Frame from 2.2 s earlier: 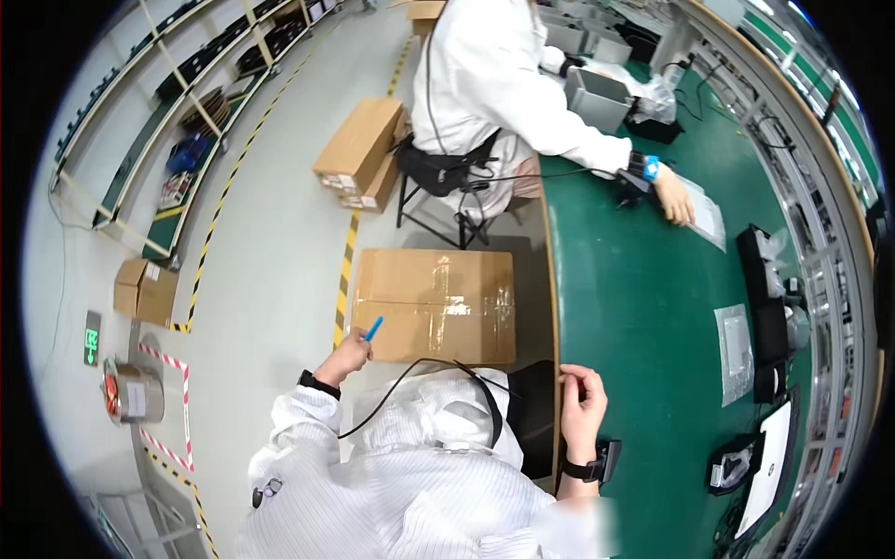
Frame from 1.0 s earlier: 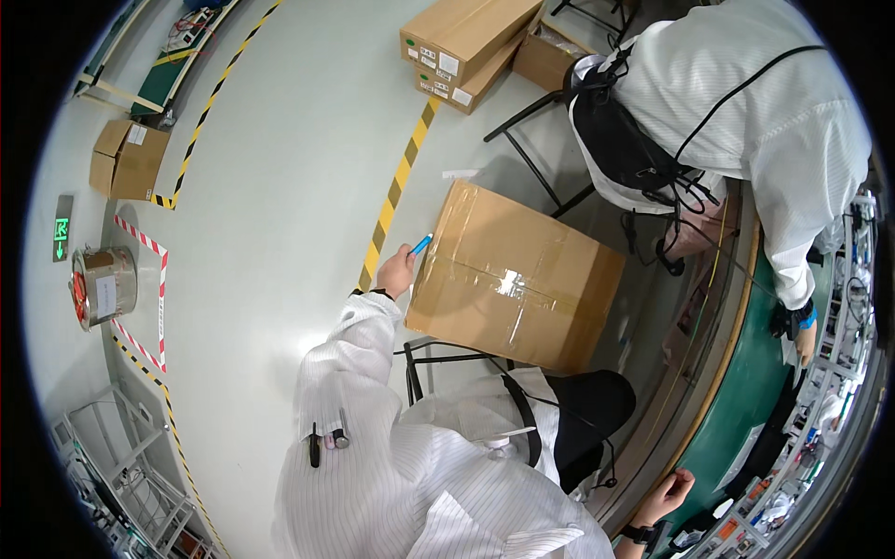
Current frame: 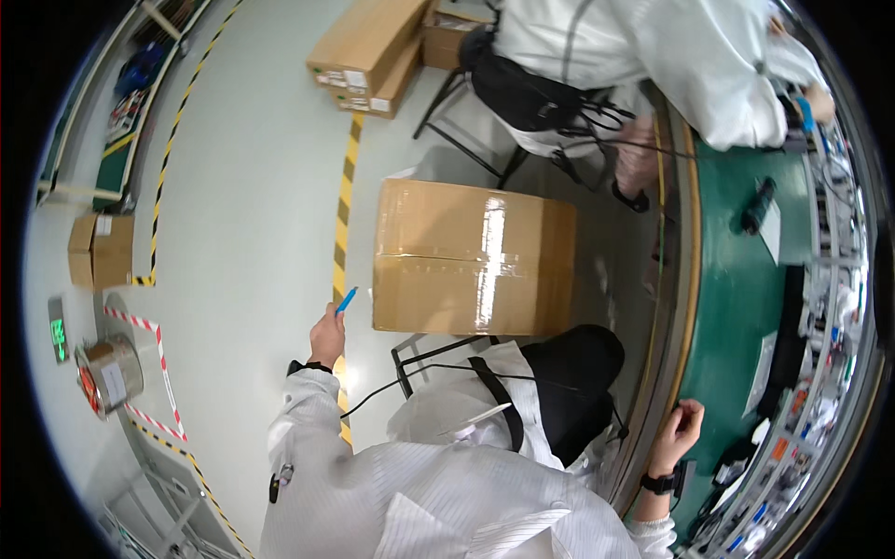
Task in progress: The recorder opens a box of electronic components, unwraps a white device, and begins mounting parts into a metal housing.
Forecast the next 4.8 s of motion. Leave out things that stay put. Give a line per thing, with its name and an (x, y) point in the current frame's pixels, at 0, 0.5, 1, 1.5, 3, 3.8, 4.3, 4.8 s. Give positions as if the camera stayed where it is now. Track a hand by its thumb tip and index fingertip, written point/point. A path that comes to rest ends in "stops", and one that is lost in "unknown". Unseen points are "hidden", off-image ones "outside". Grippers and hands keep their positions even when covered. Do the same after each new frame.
blue utility knife: (345, 300) (538, 264) (539, 266) (515, 264) (551, 271) (565, 276) (566, 262) (562, 264)
left hand: (345, 312)/(341, 310) (523, 263)/(529, 260) (521, 266)/(531, 260) (500, 269)/(506, 264) (561, 276)/(562, 280) (555, 268)/(572, 284) (567, 261)/(580, 281) (559, 265)/(576, 281)
right hand: (682, 408)/(682, 404) (663, 412)/(668, 408) (662, 416)/(669, 409) (664, 415)/(669, 410) (659, 429)/(678, 408) (667, 432)/(686, 411) stops

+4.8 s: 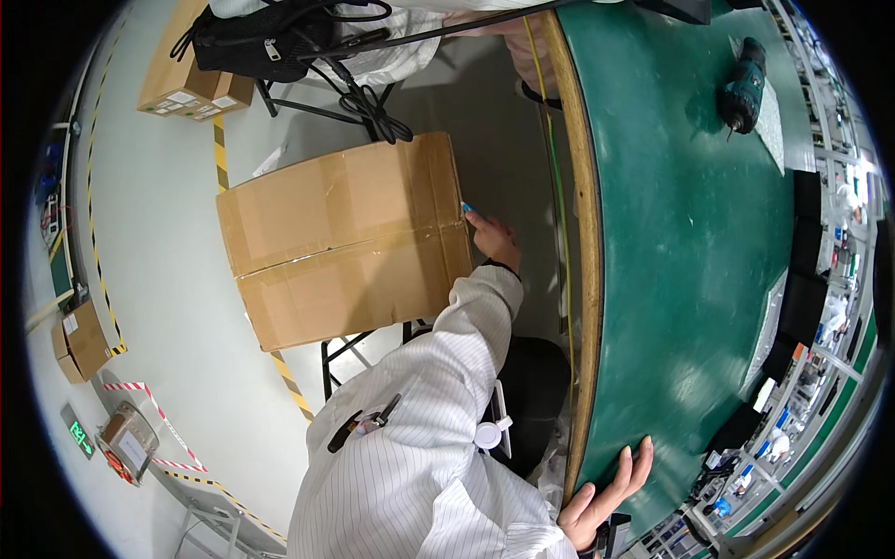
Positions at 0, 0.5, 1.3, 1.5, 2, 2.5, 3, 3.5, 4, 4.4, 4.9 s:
blue utility knife: (467, 210) (467, 231) (455, 269) (380, 312) (356, 494) (377, 482) (395, 471) hidden hidden hidden hidden
left hand: (463, 212)/(492, 226) (465, 232)/(494, 246) (457, 261)/(473, 261) (376, 330)/(403, 300) (330, 512)/(371, 483) (402, 479)/(416, 452) (416, 494)/(425, 477) (287, 278)/(284, 254) (289, 272)/(288, 254) (282, 261)/(291, 248) (286, 265)/(287, 246)
right hand: (594, 483)/(631, 448) (594, 480)/(630, 445) (586, 461)/(622, 433) (579, 463)/(610, 442) (416, 468)/(416, 457) (429, 470)/(434, 470) (439, 486)/(445, 480) (566, 458)/(606, 440) (572, 461)/(605, 439) stops

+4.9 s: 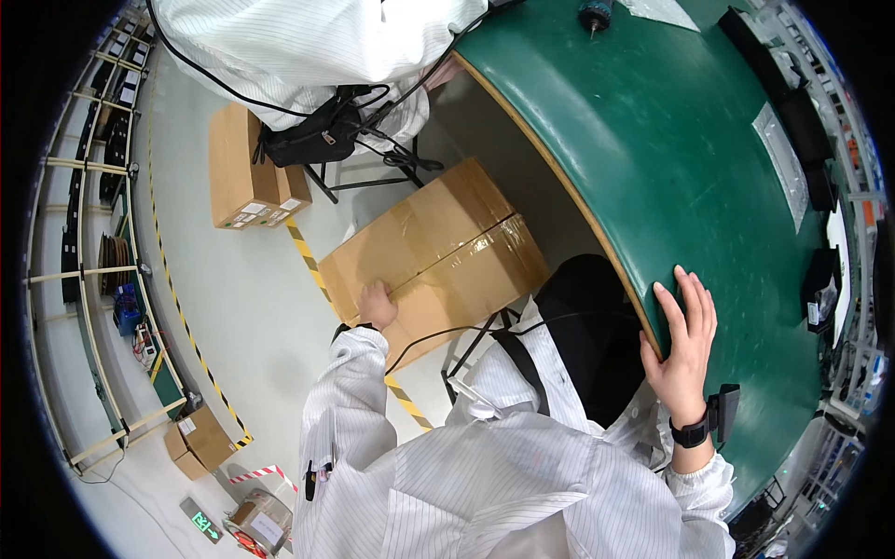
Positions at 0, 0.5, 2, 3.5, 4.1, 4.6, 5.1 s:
large taped cardboard box: (434, 263) (435, 265) (437, 288) (441, 287) (451, 293) (456, 282) (463, 284)
left hand: (390, 303)/(387, 288) (393, 303)/(390, 291) (438, 336)/(417, 340) (397, 348)/(392, 336) (468, 376)/(465, 370) (538, 264)/(536, 244) (498, 329)/(505, 309)

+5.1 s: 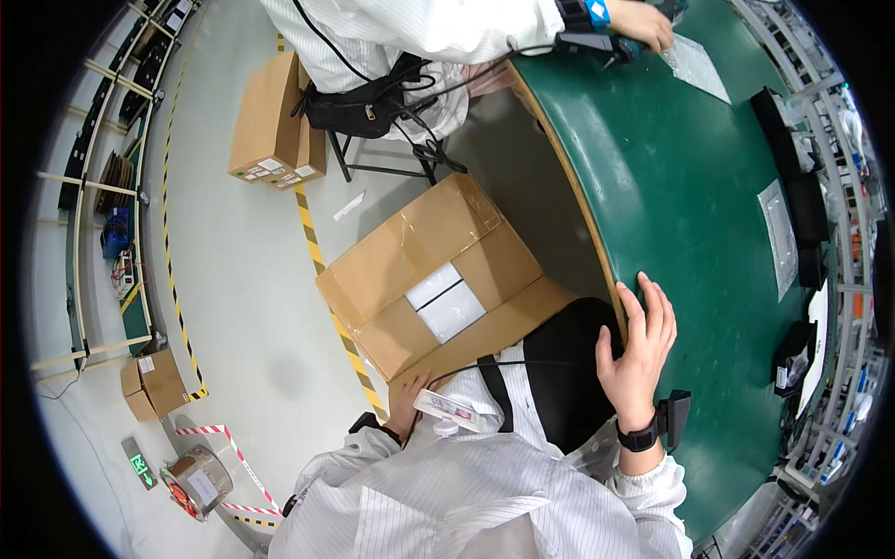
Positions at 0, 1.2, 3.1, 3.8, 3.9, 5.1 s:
large taped cardboard box: (439, 289) (427, 287) (413, 259) (410, 265) (404, 258) (401, 249)
left hand: (466, 339)/(476, 320) (379, 370)/(383, 361) (470, 320)/(472, 306) (400, 313)/(396, 313) (380, 325)/(377, 324) (476, 50)/(501, 39)
right hand: (615, 331)/(625, 286) (629, 337)/(639, 278) (610, 351)/(617, 290) (618, 338)/(629, 281) stops

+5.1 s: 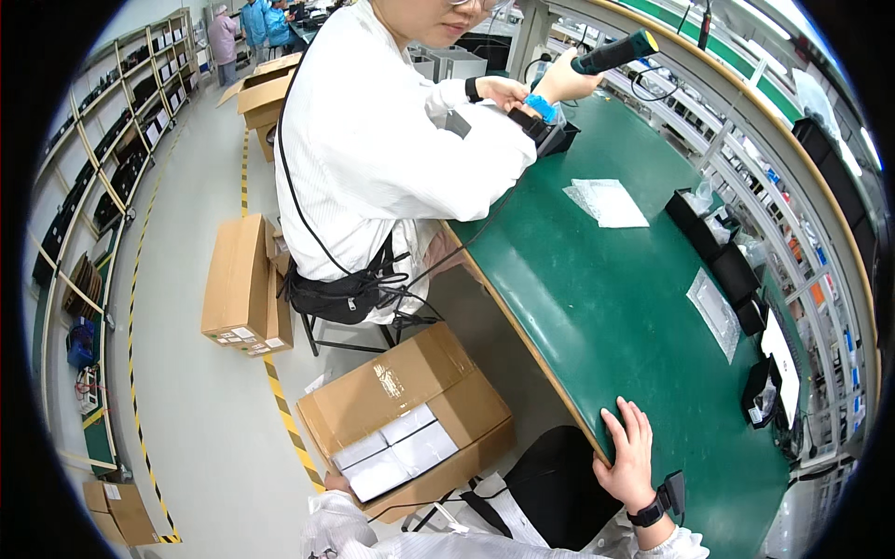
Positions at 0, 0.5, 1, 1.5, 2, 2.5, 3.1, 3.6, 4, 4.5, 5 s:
white wrapped device: hidden hidden hidden hidden hidden (393, 471) (353, 446) (622, 405) (716, 402) (713, 391) (711, 390)
left hand: (449, 242)/(470, 231) (394, 470)/(375, 454) (451, 239)/(462, 212) (512, 25)/(531, 34) (477, 21)/(506, 22) (399, 453)/(378, 438) (346, 472)/(297, 443) (597, 411)/(598, 374) (718, 374)/(711, 384) (704, 372)/(686, 353) (703, 372)/(684, 352)
right hand: (603, 456)/(606, 414) (591, 459)/(596, 417) (596, 459)/(601, 416) (591, 467)/(589, 426) (589, 463)/(590, 434) (587, 474)/(589, 426) (605, 489)/(616, 451) (739, 550)/(764, 526) (726, 474)/(751, 440) (706, 442)/(730, 423) (693, 442)/(725, 422)

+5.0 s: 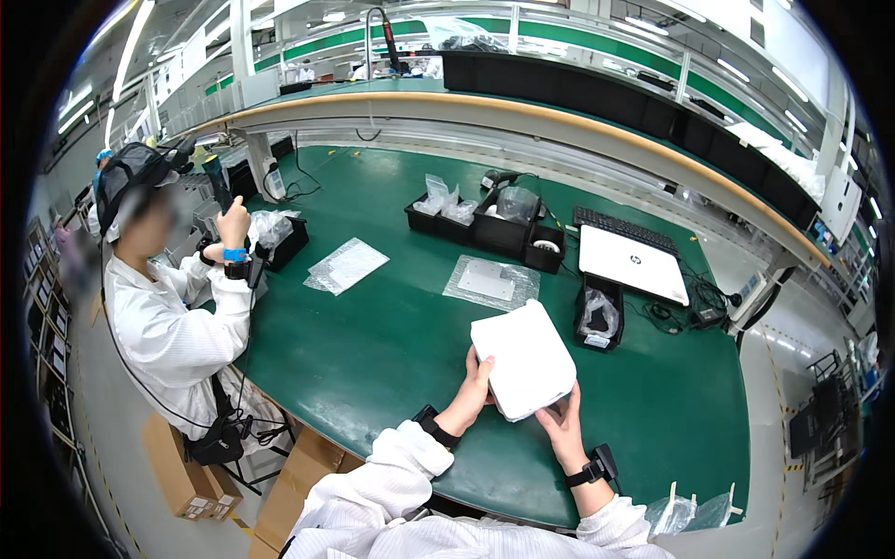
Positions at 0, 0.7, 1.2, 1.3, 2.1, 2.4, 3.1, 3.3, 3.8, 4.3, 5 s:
white wrapped device: (523, 359) (537, 417) (562, 392) (563, 390) (554, 393) (559, 397) (555, 409) (555, 410) (561, 406) (568, 410) (574, 392)
left hand: (488, 354)/(479, 343) (498, 378)/(523, 399) (452, 298)/(438, 293) (415, 251)/(413, 246) (552, 422)/(550, 349) (557, 420)/(556, 348) (561, 428)/(558, 360) (559, 431)/(557, 363) (561, 433)/(559, 364) (561, 440)/(564, 369) (536, 409)/(570, 376)
right hand: (535, 413)/(571, 374) (563, 451)/(572, 414) (570, 431)/(587, 355) (570, 427)/(587, 352) (558, 375)/(569, 356) (563, 367)/(579, 356) (570, 362)/(582, 372) (571, 361)/(585, 373) (576, 366)/(580, 378) (587, 384)/(597, 403) (637, 329)/(628, 369)

